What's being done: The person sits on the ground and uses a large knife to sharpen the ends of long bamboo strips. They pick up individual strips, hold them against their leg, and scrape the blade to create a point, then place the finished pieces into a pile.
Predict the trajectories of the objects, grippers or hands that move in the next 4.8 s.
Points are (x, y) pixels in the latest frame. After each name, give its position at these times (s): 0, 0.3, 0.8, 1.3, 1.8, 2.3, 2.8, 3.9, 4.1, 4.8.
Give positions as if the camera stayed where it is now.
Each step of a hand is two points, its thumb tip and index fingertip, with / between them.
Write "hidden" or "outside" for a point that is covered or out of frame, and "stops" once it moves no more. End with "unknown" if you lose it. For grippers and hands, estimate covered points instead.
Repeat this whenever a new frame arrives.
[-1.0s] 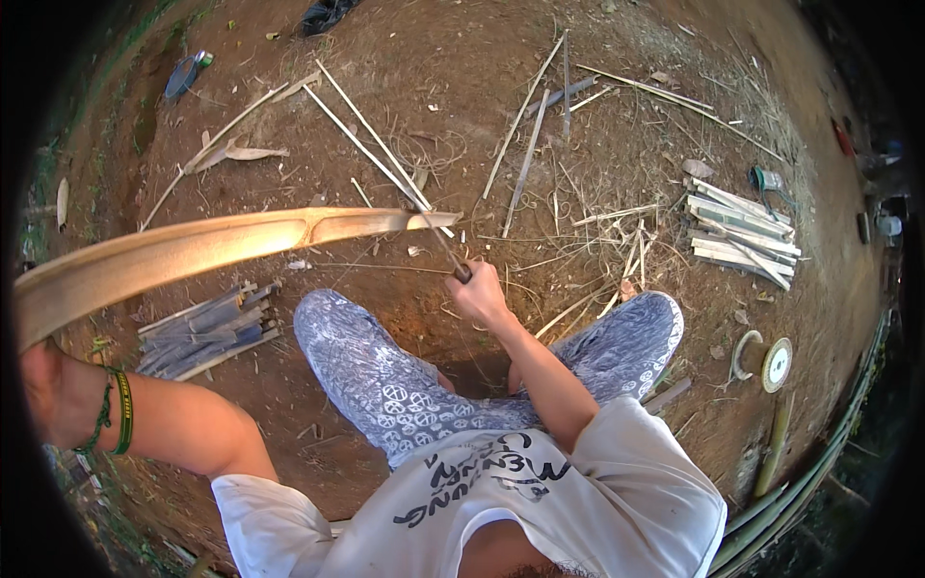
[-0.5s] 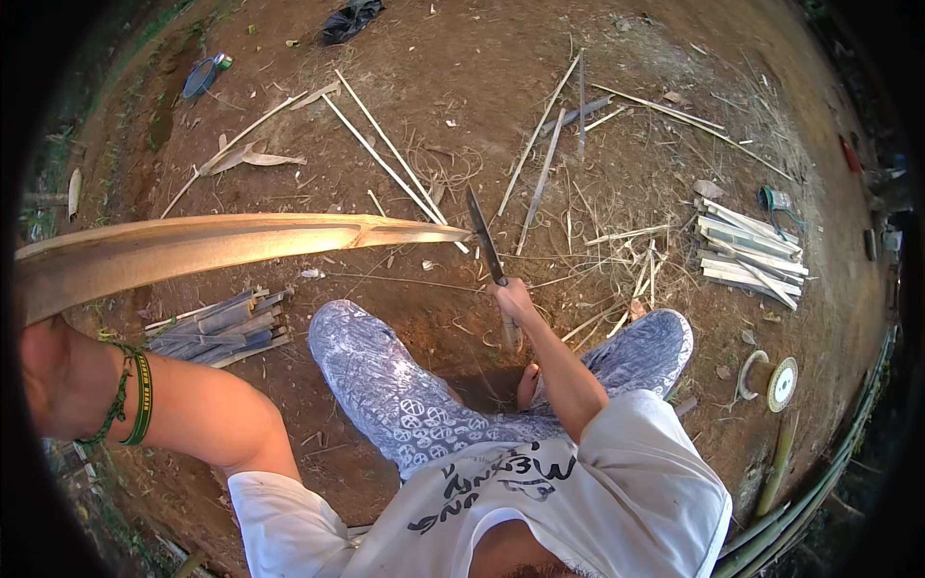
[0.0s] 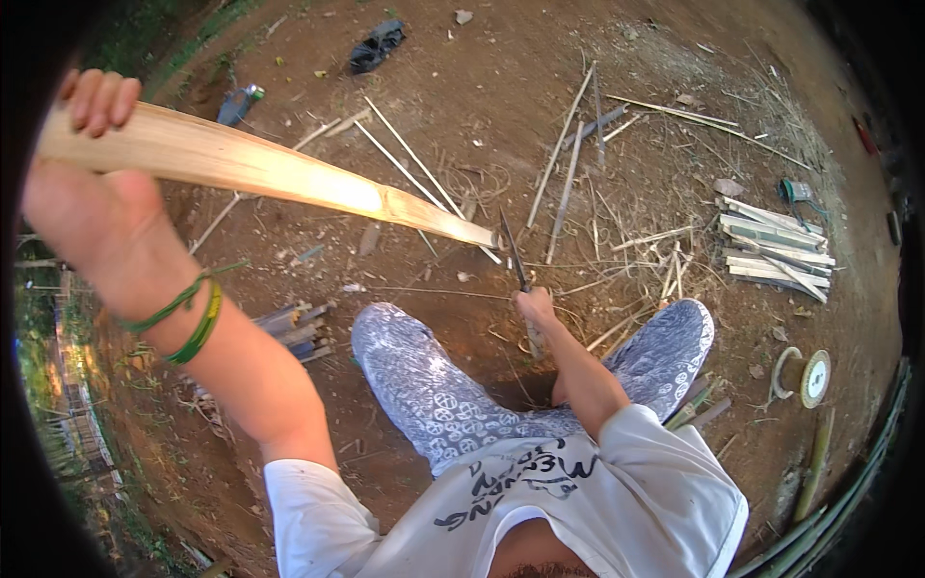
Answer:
long split bamboo strip: hidden (239, 195) (269, 305) (307, 322) (319, 293) (321, 293) (335, 291) (322, 274) (315, 278) (227, 297)
large knife with wooden handle: (520, 272) (466, 256) (382, 281) (418, 293) (467, 276) (485, 280) (458, 279) (504, 255) (480, 266) (492, 239)
right hand: (514, 296)/(519, 306) (464, 317)/(469, 321) (429, 377)/(438, 373) (450, 355)/(457, 353) (473, 325)/(479, 326) (495, 307)/(498, 308) (488, 315)/(490, 308) (511, 289)/(516, 292) (501, 291)/(506, 293) (486, 281)/(495, 273)

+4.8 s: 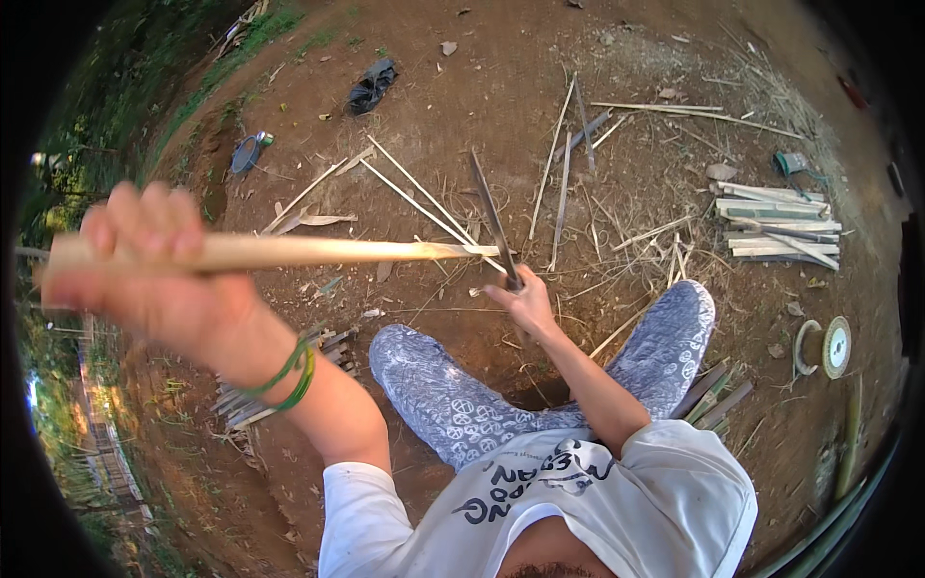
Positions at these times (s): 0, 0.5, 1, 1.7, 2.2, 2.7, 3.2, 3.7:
long split bamboo strip: (275, 251) (520, 16) (476, 5) (371, 206) (298, 340) (406, 361) (405, 343) (418, 352)
large knife with wooden handle: (502, 246) (571, 61) (533, 64) (522, 156) (568, 274) (478, 299) (525, 287) (505, 300)
left hand: (58, 292)/(127, 227) (322, 162)/(318, 83) (359, 314)/(341, 288) (175, 409)/(174, 364) (163, 438)/(210, 381) (315, 424)/(340, 405) (321, 460)/(336, 426) (360, 498)/(365, 451)
right hand: (498, 284)/(507, 277) (480, 116)/(511, 116) (456, 75)/(481, 94) (498, 143)/(500, 166) (542, 306)/(547, 319) (503, 355)/(519, 356) (526, 330)/(537, 335) (524, 355)/(529, 354)

